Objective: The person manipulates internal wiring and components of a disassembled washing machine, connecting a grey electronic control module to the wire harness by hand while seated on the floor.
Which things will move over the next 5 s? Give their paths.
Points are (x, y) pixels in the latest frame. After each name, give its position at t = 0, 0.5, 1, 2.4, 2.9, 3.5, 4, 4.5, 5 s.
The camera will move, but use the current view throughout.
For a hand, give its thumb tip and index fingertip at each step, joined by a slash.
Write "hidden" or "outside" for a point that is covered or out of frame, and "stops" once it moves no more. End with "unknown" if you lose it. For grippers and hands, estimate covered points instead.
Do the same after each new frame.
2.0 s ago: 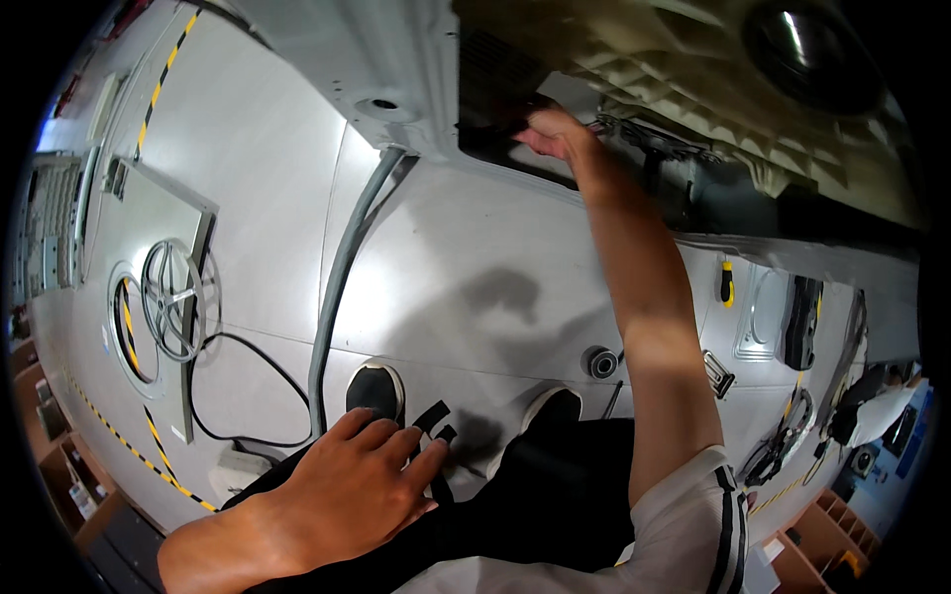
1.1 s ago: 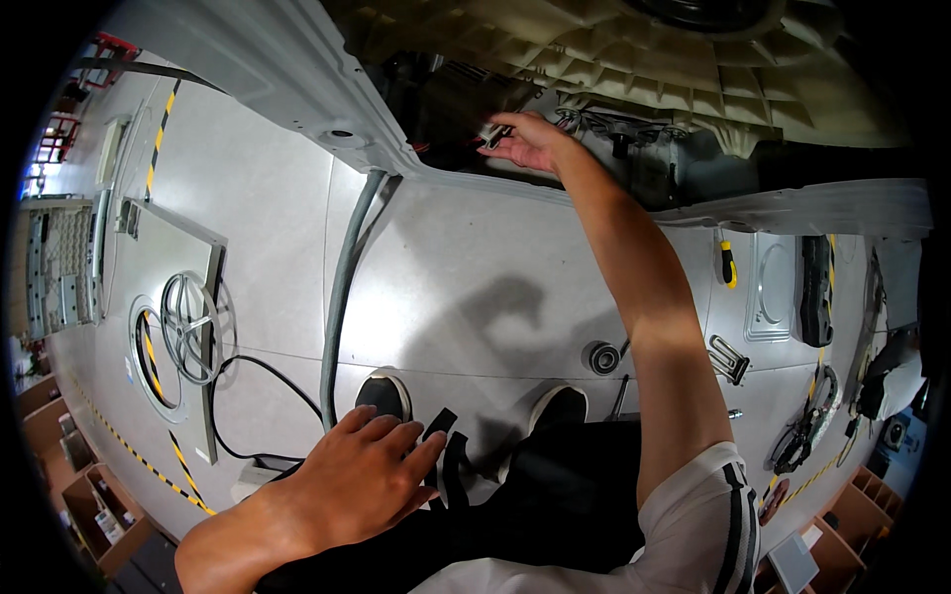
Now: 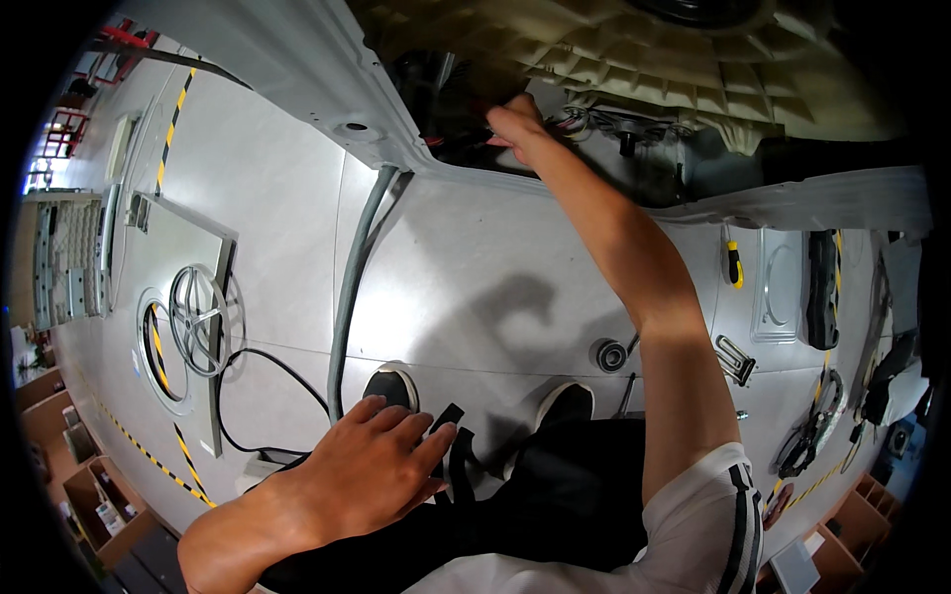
grey vented control module: (487, 95) (482, 96) (517, 88) (520, 120) (513, 124) (489, 108) (524, 118) (529, 133) (519, 200)
left hand: (439, 486)/(444, 430) (439, 456)/(451, 403) (509, 130)/(483, 98) (495, 147)/(504, 103) (488, 145)/(502, 93) (531, 209)/(548, 189) (482, 251)/(482, 232) (468, 139)/(499, 176) (487, 160)/(513, 180)
right hand: (475, 112)/(483, 110) (486, 107)/(491, 106) (483, 112)/(449, 110) (546, 157)/(556, 130) (540, 141)/(531, 113) (524, 145)/(540, 126) (567, 161)/(588, 128) (563, 194)/(602, 159) (518, 293)/(524, 239)

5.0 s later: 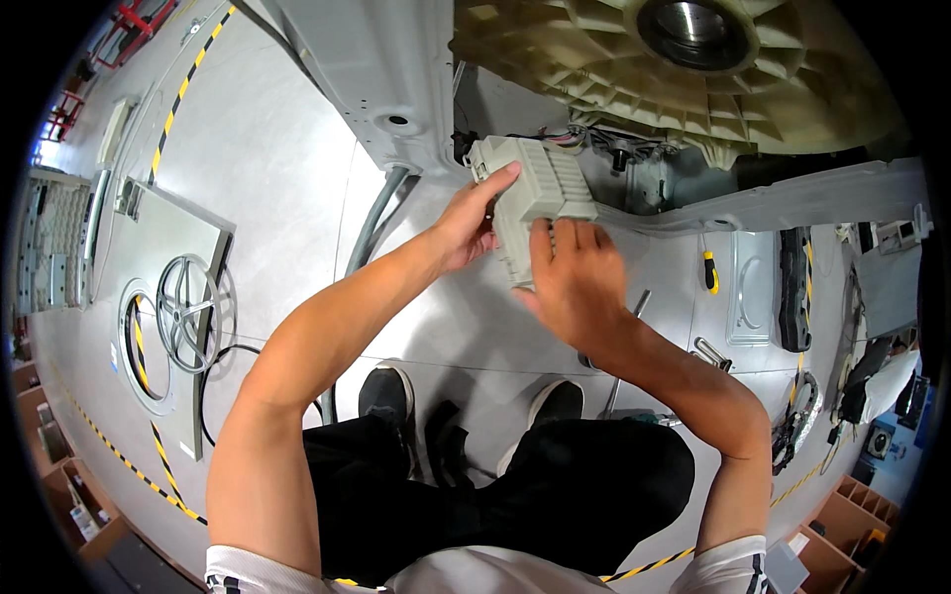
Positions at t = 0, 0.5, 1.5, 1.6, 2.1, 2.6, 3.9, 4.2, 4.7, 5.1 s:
grey vented control module: (535, 200) (522, 223) (493, 243) (492, 242) (495, 236) (520, 207) (513, 237) (508, 243) (521, 246) (530, 240)
left hand: (511, 162)/(525, 184) (477, 170)/(503, 196) (441, 183)/(477, 213) (440, 179)/(472, 209) (463, 170)/(481, 187) (479, 151)/(497, 169) (467, 208)/(473, 207) (468, 215)/(472, 213) (486, 226)/(487, 222) (502, 217)/(487, 214)
right hand: (530, 283)/(541, 232) (577, 225)/(584, 209) (507, 289)/(543, 252) (505, 290)/(541, 252) (504, 286)/(542, 248) (535, 263)/(575, 220) (555, 253)/(534, 241) (554, 256)/(522, 252) (563, 242)/(523, 246) (570, 239)/(527, 246)

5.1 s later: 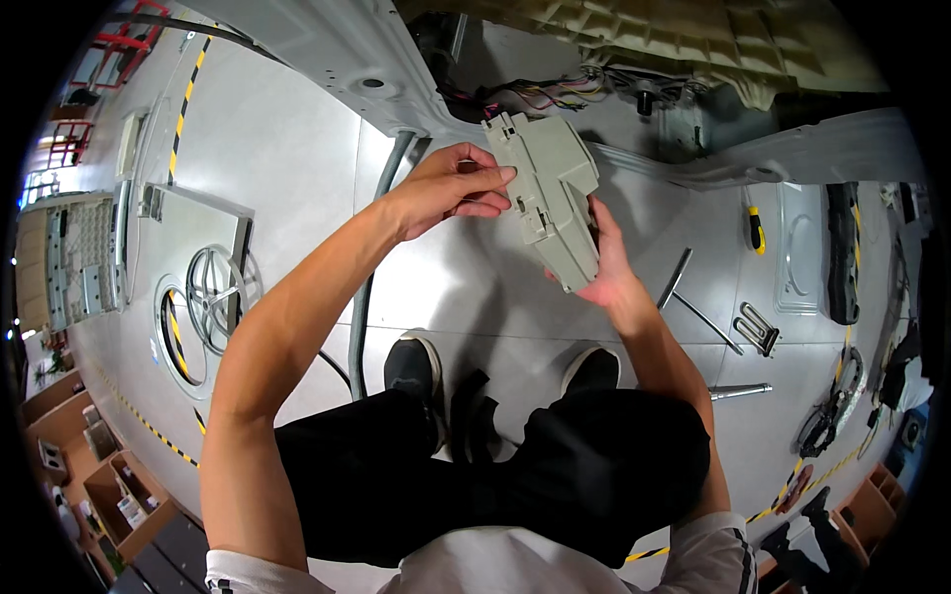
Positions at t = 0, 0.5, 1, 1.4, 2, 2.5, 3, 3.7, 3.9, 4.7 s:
grey vented control module: (547, 196) (546, 197) (517, 208) (519, 203) (513, 189) (519, 188) (518, 190) (502, 184) (496, 183) (508, 186)
left hand: (509, 172)/(496, 171) (517, 164)/(495, 167) (509, 159)/(496, 183) (502, 160)/(490, 178) (504, 176)/(489, 166) (490, 146)/(483, 160) (487, 143)/(471, 155) (456, 109)/(471, 140) (443, 110)/(457, 132) (461, 120)/(476, 138)
right hand: (594, 193)/(548, 203) (587, 195)/(529, 214) (544, 221)/(547, 208) (527, 232)/(551, 200) (524, 233)/(557, 190) (530, 230)/(559, 187) (536, 239)/(559, 207) (527, 233)/(545, 213) (520, 235)/(537, 215) (540, 239)/(549, 220)

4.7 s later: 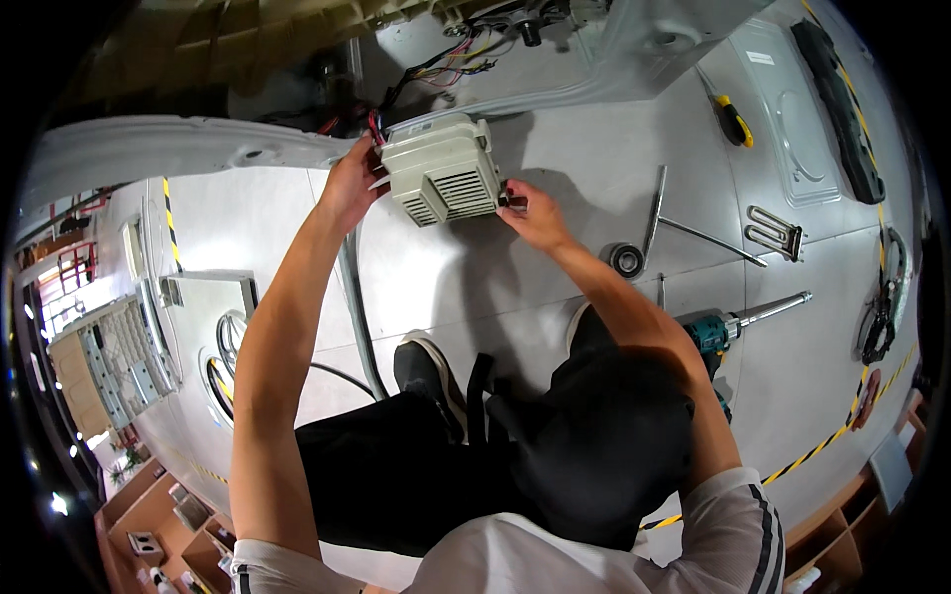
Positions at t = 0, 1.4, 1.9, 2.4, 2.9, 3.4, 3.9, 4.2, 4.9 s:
grey vented control module: (441, 171) (427, 191) (417, 182) (417, 177) (431, 180) (429, 181) (424, 171) (408, 171) (363, 171)
left hand: (366, 133)/(390, 142) (366, 123)/(400, 142) (360, 130)/(390, 141) (359, 141)/(388, 146) (375, 153)/(395, 159) (372, 157)/(399, 163) (356, 115)/(403, 132) (327, 135)/(397, 131) (310, 148)/(380, 135)
right hand: (497, 209)/(503, 186) (471, 187)/(478, 170) (467, 169)/(471, 160) (450, 209)/(478, 167) (469, 220)/(490, 159) (466, 218)/(479, 158) (458, 183)/(485, 152) (443, 133)/(473, 142) (409, 118)/(449, 133)

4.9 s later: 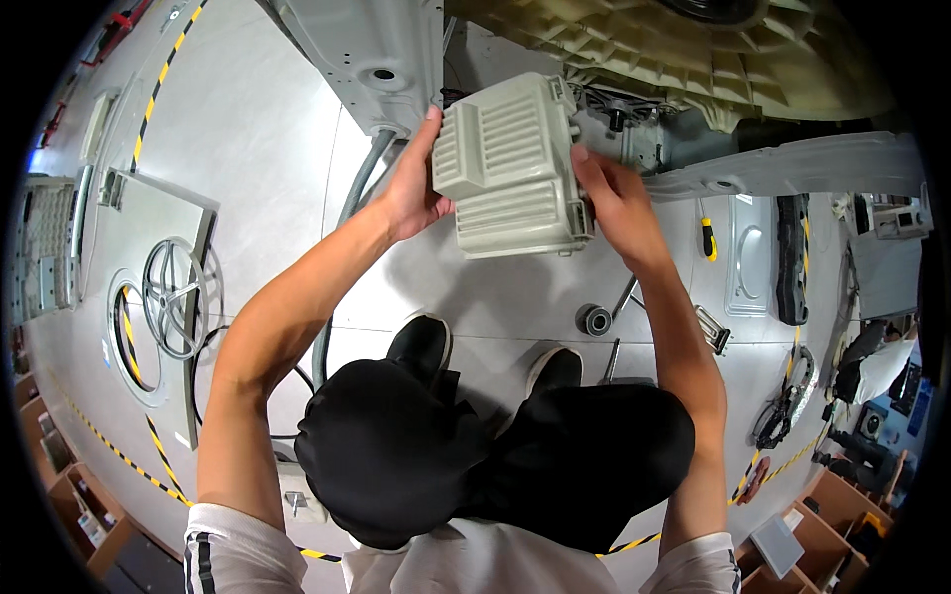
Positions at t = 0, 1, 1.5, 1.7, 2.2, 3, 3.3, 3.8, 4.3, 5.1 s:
grey vented control module: (511, 163) (514, 196) (517, 196) (517, 194) (507, 193) (510, 189) (500, 193) stops
multicoloured wire harness: (500, 96) (500, 96) (500, 96) (500, 96) (500, 96) (486, 97) (488, 101) (487, 98) (476, 91) (474, 86)
left hand: (433, 108)/(480, 135) (457, 162)/(479, 168) (469, 177)/(483, 172) (470, 176)/(481, 170) (463, 177)/(474, 164) (457, 178)/(463, 174) (440, 190)/(443, 189) (438, 159)/(444, 160) (450, 159)/(455, 159) (461, 161)/(461, 158)
right hand: (574, 149)/(563, 171) (530, 245)/(557, 206) (527, 246)/(558, 204) (526, 244)/(553, 201) (520, 245)/(540, 210) (486, 109)/(499, 115) (455, 114)/(459, 116) (461, 102)/(464, 105) (460, 91)/(464, 87) (468, 90)/(471, 87)

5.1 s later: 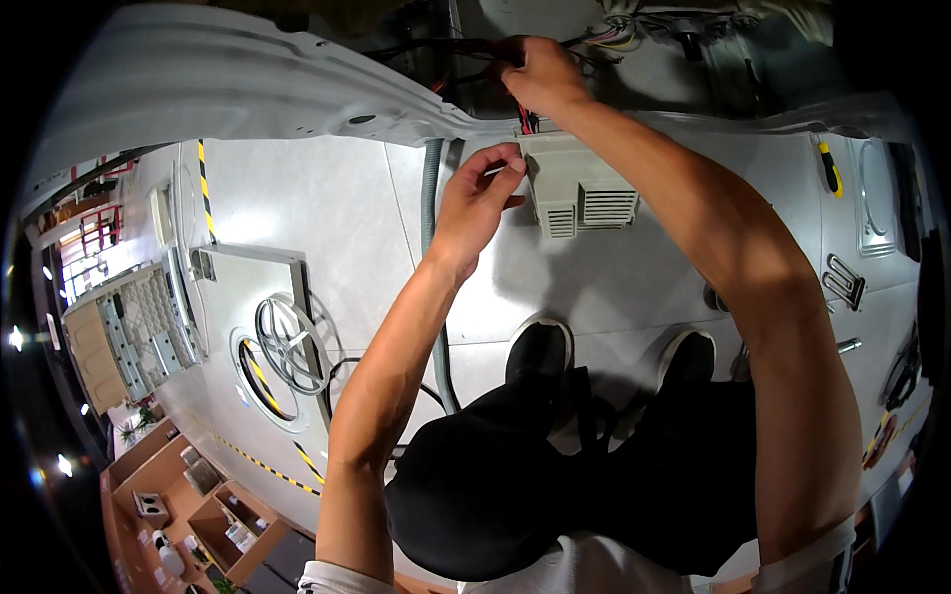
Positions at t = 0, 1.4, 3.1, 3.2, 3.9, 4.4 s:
grey vented control module: (580, 187) (581, 180) (600, 185) (602, 186) (595, 199) (583, 214)
multicoloured wire harness: (508, 53) (510, 67) (513, 87) (515, 86) (514, 83) (496, 69)
left hand: (519, 161)/(522, 152) (554, 178)/(530, 160) (548, 154)/(553, 165) (548, 155)/(554, 167) (543, 164)/(551, 166) (535, 170)/(541, 173)
right hand: (497, 66)/(502, 58) (512, 70)/(512, 68) (515, 88)/(513, 84) (515, 89)/(514, 84) (520, 93)/(515, 91) (422, 112)/(405, 83)

